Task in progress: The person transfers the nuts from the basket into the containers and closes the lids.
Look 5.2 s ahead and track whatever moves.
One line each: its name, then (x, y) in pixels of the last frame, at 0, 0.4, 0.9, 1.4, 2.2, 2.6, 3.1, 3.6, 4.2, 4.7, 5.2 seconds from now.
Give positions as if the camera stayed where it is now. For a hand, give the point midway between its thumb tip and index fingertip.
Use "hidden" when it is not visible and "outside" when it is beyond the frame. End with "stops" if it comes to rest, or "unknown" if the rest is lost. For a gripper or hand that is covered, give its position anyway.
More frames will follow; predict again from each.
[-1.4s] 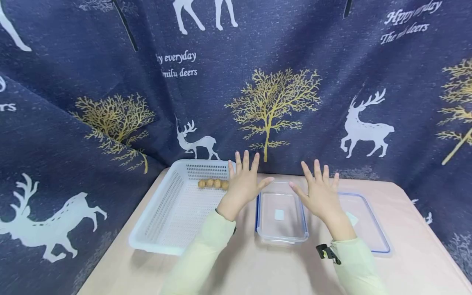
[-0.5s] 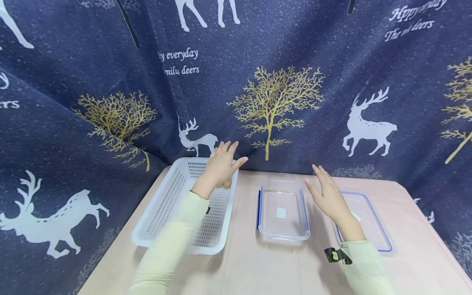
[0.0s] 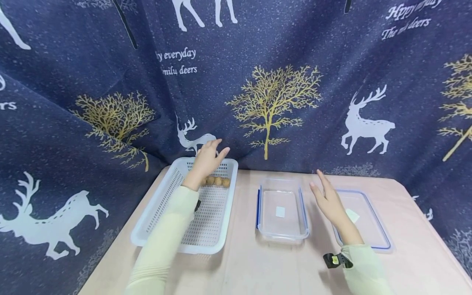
brown walnut: (203, 181) (203, 181) (203, 181) (203, 181) (203, 181) (203, 181) (202, 181) (200, 178) (206, 170) (211, 159) (224, 149)
left hand: (223, 143) (212, 142) (205, 147) (199, 158) (203, 175) (203, 180) (201, 180) (200, 176) (203, 168) (208, 157) (220, 147)
right hand: (316, 176) (317, 181) (314, 192) (309, 201) (305, 204) stops

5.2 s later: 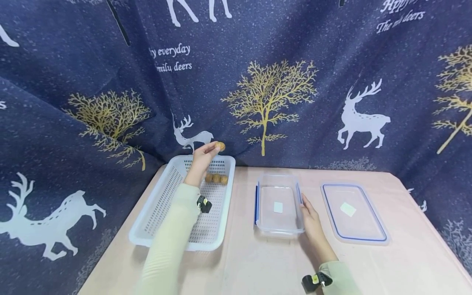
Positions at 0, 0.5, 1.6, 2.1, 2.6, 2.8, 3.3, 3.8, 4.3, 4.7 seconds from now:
brown walnut: (221, 147) (241, 142) (280, 177) (287, 194) (289, 205) (289, 207) (289, 224) stops
left hand: (217, 145) (238, 140) (280, 176) (287, 194) (290, 206) (291, 208) (290, 209) (289, 195) (286, 174) (273, 155)

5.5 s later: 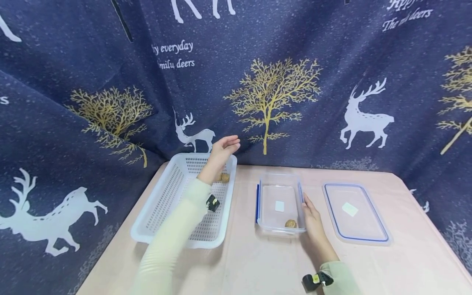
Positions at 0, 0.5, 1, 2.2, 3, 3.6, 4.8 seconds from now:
brown walnut: (210, 176) (210, 176) (210, 176) (211, 176) (209, 174) (208, 166) (238, 145)
left hand: (237, 141) (216, 151) (206, 164) (209, 177) (207, 175) (207, 166) (236, 144)

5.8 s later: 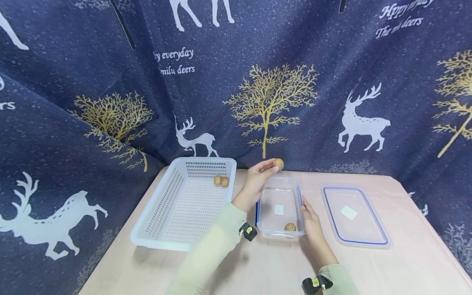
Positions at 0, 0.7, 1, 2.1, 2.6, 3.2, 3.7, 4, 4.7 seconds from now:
brown walnut: (278, 164) (289, 191) (290, 197) (286, 214) stops
left hand: (276, 164) (287, 191) (289, 198) (288, 204) (289, 181) (274, 154) (244, 144) (229, 147) (213, 161)

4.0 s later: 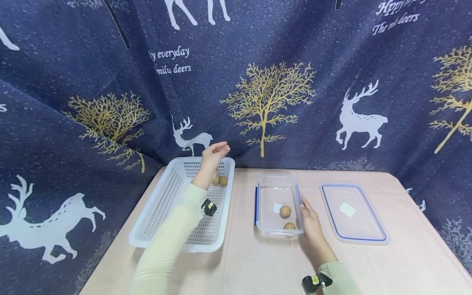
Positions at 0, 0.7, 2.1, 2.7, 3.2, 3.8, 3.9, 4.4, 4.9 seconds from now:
brown walnut: (217, 180) (217, 180) (216, 180) (216, 180) (213, 176) (213, 165) (214, 162) (218, 151) (230, 144)
left hand: (227, 146) (211, 161) (216, 180) (214, 181) (212, 177) (211, 164) (211, 162) (215, 149) (227, 143)

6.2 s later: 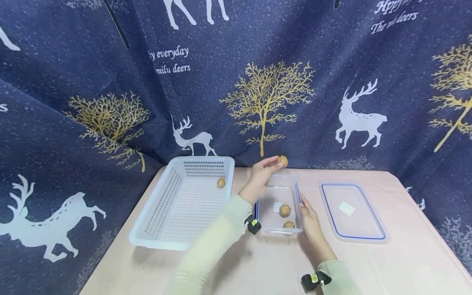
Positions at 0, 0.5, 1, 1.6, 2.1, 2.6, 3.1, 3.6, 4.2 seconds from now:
brown walnut: (282, 161) (286, 179) (285, 192) (286, 198) stops
left hand: (280, 160) (285, 179) (285, 191) (286, 198) (284, 198) (282, 188) (279, 166) (256, 150) (220, 154)

